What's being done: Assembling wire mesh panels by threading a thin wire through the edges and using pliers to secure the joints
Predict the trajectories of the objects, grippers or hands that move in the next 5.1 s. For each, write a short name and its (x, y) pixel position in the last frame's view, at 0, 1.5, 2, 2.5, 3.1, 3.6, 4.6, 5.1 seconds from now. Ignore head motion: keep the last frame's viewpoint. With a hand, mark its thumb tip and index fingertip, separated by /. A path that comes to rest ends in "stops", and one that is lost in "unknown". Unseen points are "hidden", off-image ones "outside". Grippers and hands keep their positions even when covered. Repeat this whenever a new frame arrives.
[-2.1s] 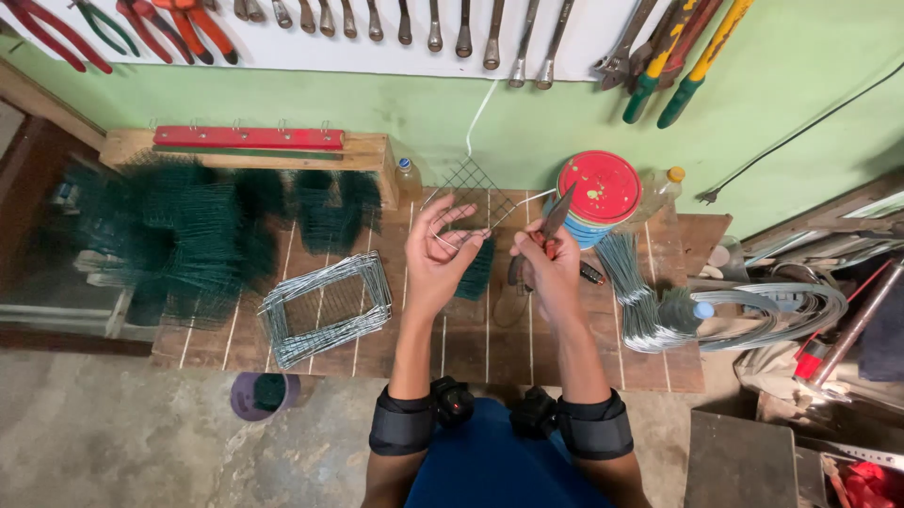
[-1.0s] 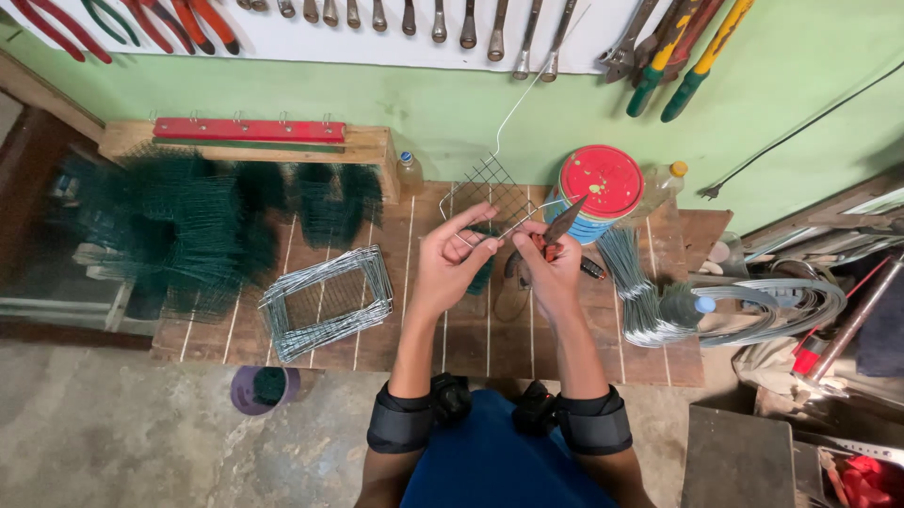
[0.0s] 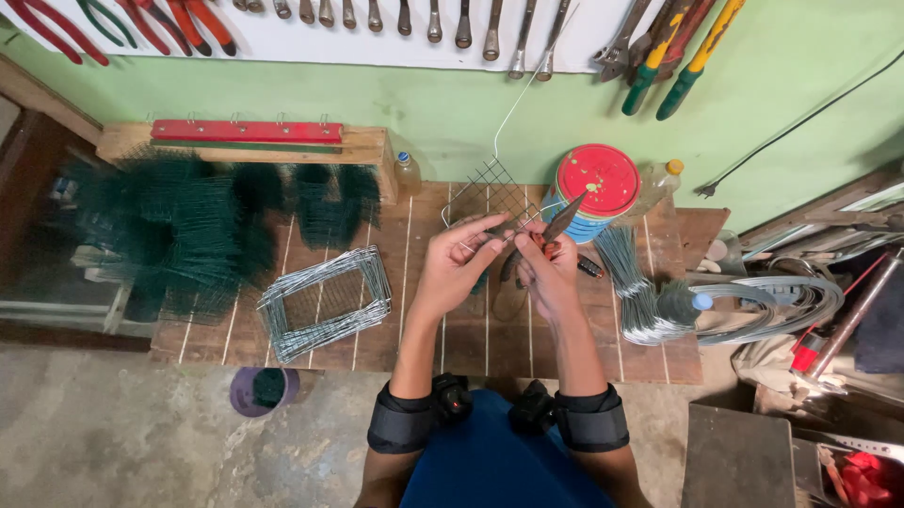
orange-handled pliers: (548, 237) (550, 241) (550, 242) (551, 244) (542, 266) (534, 247) (533, 271) (568, 266)
left hand: (499, 244)/(506, 217) (502, 243)/(503, 231) (502, 245)/(505, 230) (504, 247)/(504, 231) (494, 252)/(494, 237) (488, 236)/(485, 234) (493, 236)/(490, 231) (509, 230)/(451, 203)
right hand: (525, 238)/(524, 227) (519, 246)/(521, 237) (520, 244)/(521, 237) (518, 246)/(523, 241) (513, 240)/(527, 238) (501, 240)/(499, 233) (515, 271)/(508, 275) (570, 282)/(566, 254)

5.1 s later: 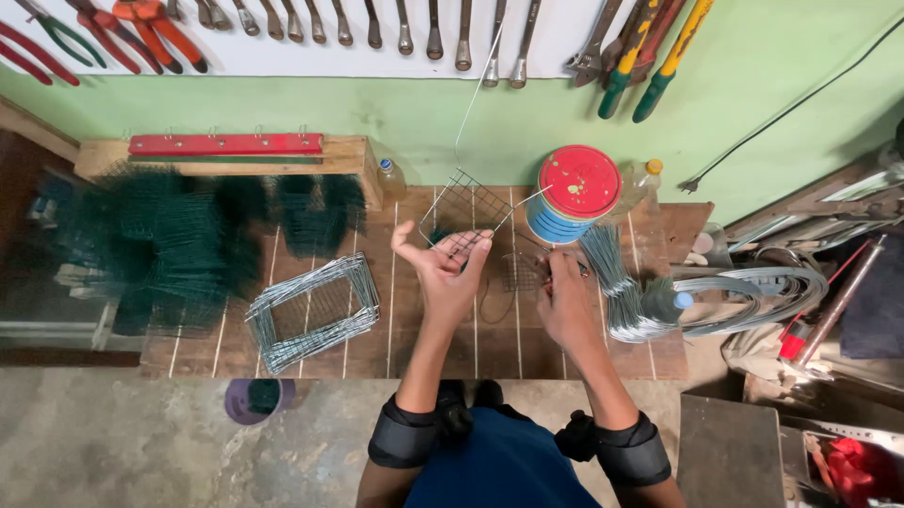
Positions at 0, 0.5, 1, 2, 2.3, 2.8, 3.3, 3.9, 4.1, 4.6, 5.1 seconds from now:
wire mesh panel with bent wire frame: (465, 213) (472, 222) (468, 216) (482, 210) (493, 204) (512, 201) (525, 210) (528, 210) (522, 217) stops
orange-handled pliers: (545, 274) (536, 266) (521, 255) (534, 246) (544, 245) (561, 238) (567, 242) (570, 243) (572, 251) (589, 244) (580, 245)
left hand: (482, 242)/(424, 218) (494, 248)/(463, 234) (479, 232)/(452, 223) (494, 227)/(467, 217) (504, 227)/(474, 206) (521, 235)/(494, 203) (533, 245)/(504, 205) (535, 250)/(508, 215) (530, 247)/(501, 223) stops
right hand: (548, 289)/(543, 261) (533, 281)/(536, 252) (518, 269)/(527, 245) (528, 257)/(537, 240) (532, 248)/(545, 241) (549, 230)/(563, 228) (546, 240)/(563, 228) (549, 241)/(569, 229) (542, 248)/(567, 253) (551, 248)/(555, 246) (544, 252)/(549, 240)

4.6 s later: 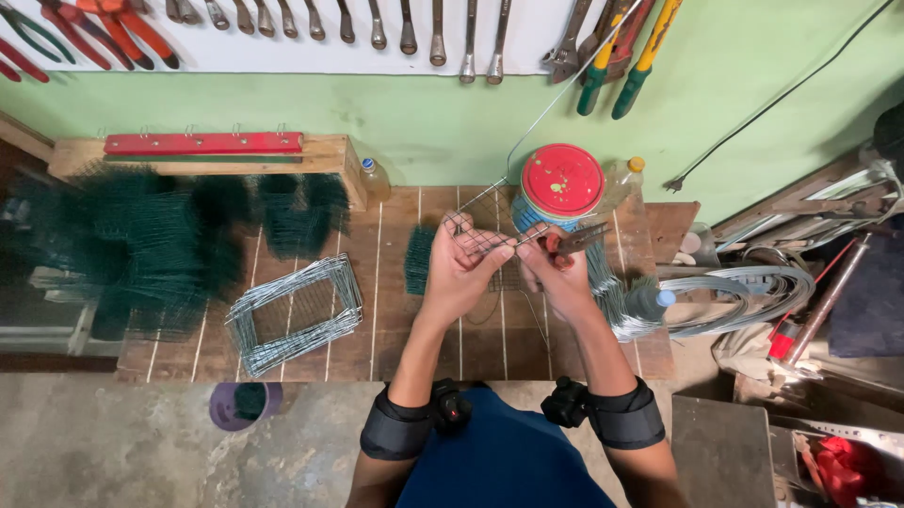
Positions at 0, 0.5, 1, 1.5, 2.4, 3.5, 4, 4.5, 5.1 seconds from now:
wire mesh panel with bent wire frame: (496, 222) (492, 219) (486, 218) (488, 215) (486, 207) (477, 200) (487, 201) (492, 204) (494, 209)
orange-handled pliers: (561, 243) (553, 244) (548, 240) (542, 239) (537, 233) (526, 241) (524, 235) (521, 229) (519, 226)
left hand: (504, 249)/(477, 222) (501, 250)/(474, 227) (496, 248)/(467, 224) (494, 244)/(469, 224) (492, 242)/(470, 216) (485, 234)/(459, 203) (486, 242)/(463, 206) (489, 244)/(471, 212) (485, 244)/(469, 214)
right hand: (523, 247)/(528, 244) (517, 251)/(523, 239) (510, 244)/(516, 237) (507, 240)/(511, 235) (508, 236)/(511, 229) (514, 243)/(526, 231) (502, 231)/(522, 221) (501, 204)/(523, 210) (502, 199)/(521, 206)

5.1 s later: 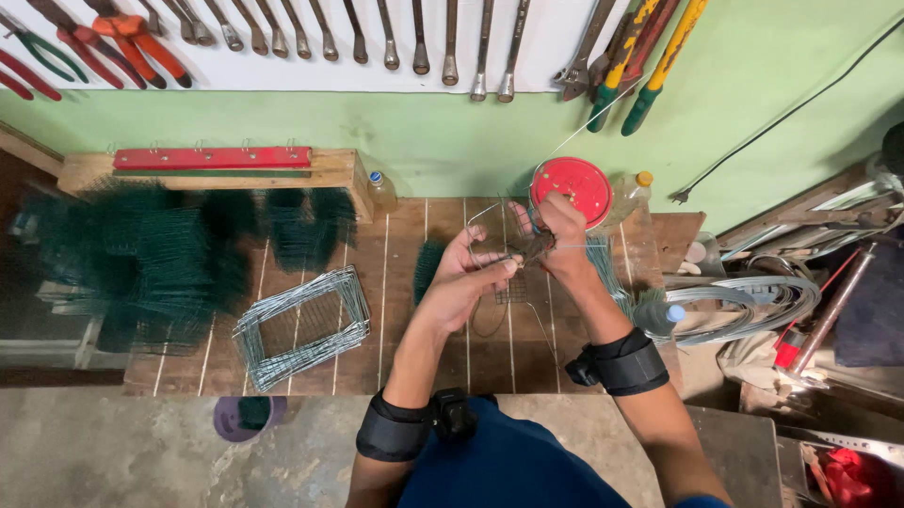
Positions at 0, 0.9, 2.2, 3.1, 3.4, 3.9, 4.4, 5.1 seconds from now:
wire mesh panel with bent wire frame: (516, 230) (511, 231) (534, 236) (537, 239) (524, 234) (530, 228) (541, 233) (520, 219)
orange-handled pliers: (538, 246) (570, 261) (576, 276) (571, 279) (565, 271) (572, 273) stops
left hand: (507, 265)/(489, 234) (518, 253)/(489, 239) (515, 270)/(506, 228) (522, 278)/(512, 235) (509, 271)/(495, 228) (519, 278)/(497, 219) (524, 287)/(505, 222) (517, 274)/(487, 215)
right hand: (521, 219)/(541, 226) (534, 249)/(539, 248) (539, 283)/(536, 270) (544, 282)/(540, 276) (534, 277)/(534, 271) (546, 282)/(538, 265) (540, 280)/(532, 263) (537, 274)/(536, 266)

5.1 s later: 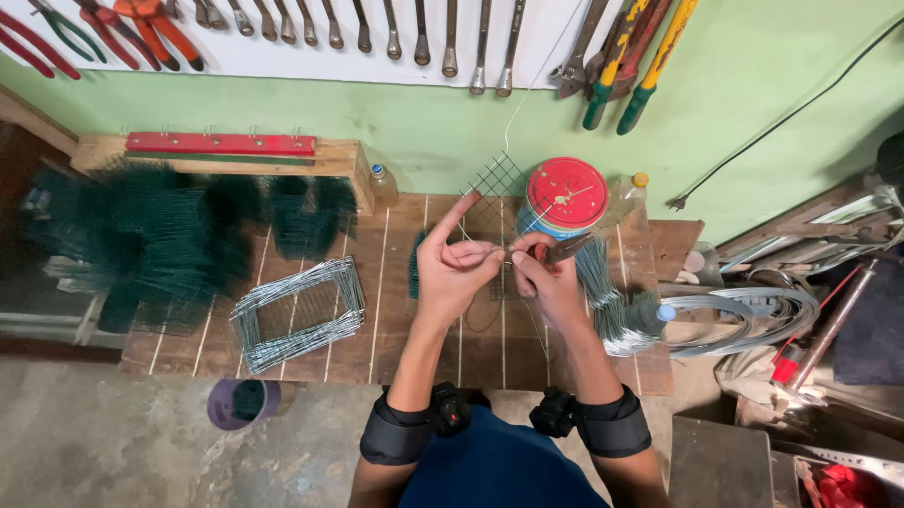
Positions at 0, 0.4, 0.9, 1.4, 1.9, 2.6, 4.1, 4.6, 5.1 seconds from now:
wire mesh panel with bent wire frame: (503, 202) (497, 201) (499, 202) (509, 217) (520, 219) (512, 216) (473, 208) (476, 220) (485, 224)
orange-handled pliers: (554, 253) (547, 256) (548, 260) (554, 261) (565, 242) (559, 267) (522, 263) stops
left hand: (497, 255)/(470, 196) (493, 252)/(468, 194) (497, 256)/(472, 195) (497, 268)/(480, 206) (504, 274)/(492, 207) (506, 261)/(485, 214) (481, 252)/(451, 209) (481, 257)/(454, 214) (483, 262)/(461, 218)
right hand: (519, 258)/(518, 251) (509, 255)/(511, 251) (513, 252)/(516, 252) (508, 259)/(534, 242) (509, 257)/(546, 247) (523, 259)/(526, 254) (501, 261)/(503, 248) (500, 266)/(522, 256) (506, 269)/(522, 250)

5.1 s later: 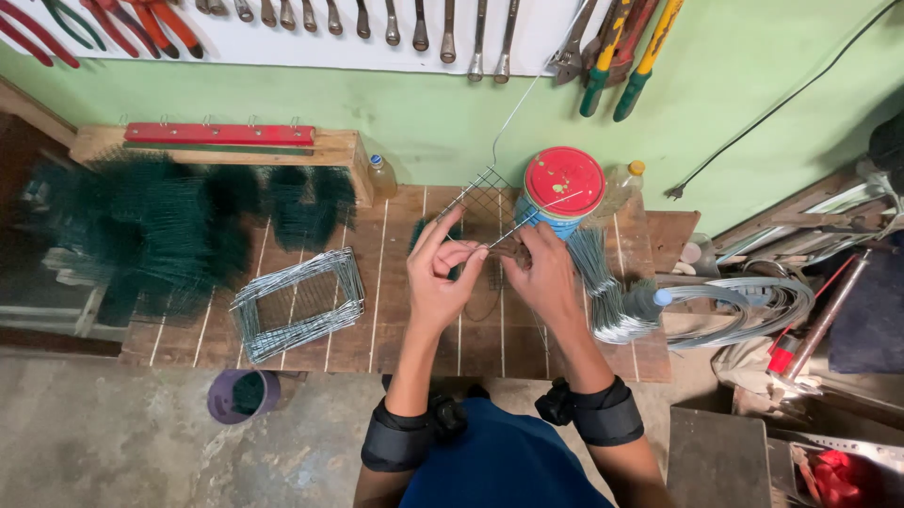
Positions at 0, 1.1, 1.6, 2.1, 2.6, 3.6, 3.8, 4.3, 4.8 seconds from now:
wire mesh panel with bent wire frame: (483, 213) (502, 216) (505, 225) (517, 225) (520, 228) (515, 209) (510, 207) (513, 210) (525, 225)
left hand: (482, 252)/(459, 207) (492, 267)/(475, 209) (489, 266)/(481, 209) (496, 262)/(487, 203) (498, 264)/(493, 206) (497, 257)/(484, 200) (498, 254)/(477, 199) (508, 257)/(484, 201) (510, 263)/(493, 213)
right hand: (505, 259)/(521, 240) (511, 258)/(520, 243) (523, 265)/(527, 236) (529, 261)/(529, 234) (513, 275)/(520, 244) (504, 261)/(517, 242) (508, 256)/(522, 239) (514, 256)/(523, 234) (516, 242)/(528, 236)

